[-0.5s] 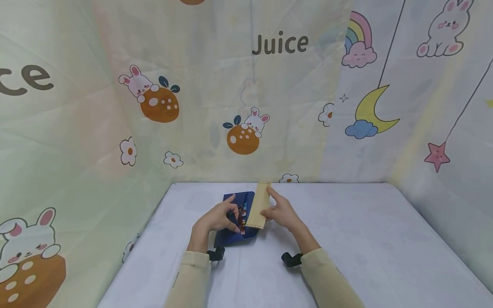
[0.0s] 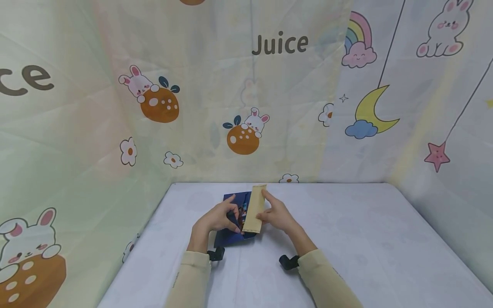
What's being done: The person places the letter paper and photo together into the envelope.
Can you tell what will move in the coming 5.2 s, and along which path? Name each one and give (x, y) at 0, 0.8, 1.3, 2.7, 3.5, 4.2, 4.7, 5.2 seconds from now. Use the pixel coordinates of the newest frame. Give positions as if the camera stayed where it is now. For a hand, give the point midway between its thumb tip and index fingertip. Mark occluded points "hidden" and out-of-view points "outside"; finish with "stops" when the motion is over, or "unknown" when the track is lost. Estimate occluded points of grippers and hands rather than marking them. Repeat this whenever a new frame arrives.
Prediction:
folded tan letter paper: (255, 209) (251, 215) (250, 215) (248, 216) stops
right hand: (261, 204) (256, 210) (255, 211) (252, 216) (249, 216) (247, 218) stops

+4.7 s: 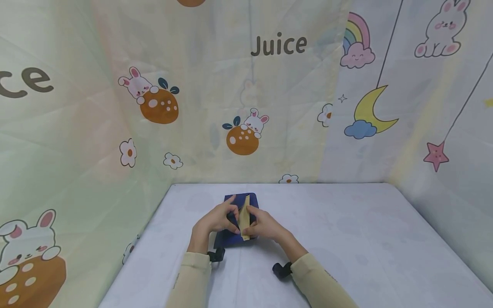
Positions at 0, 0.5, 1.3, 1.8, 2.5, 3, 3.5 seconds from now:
right hand: (245, 220) (245, 221) (243, 225) (243, 226) (241, 229) (241, 234) (245, 225)

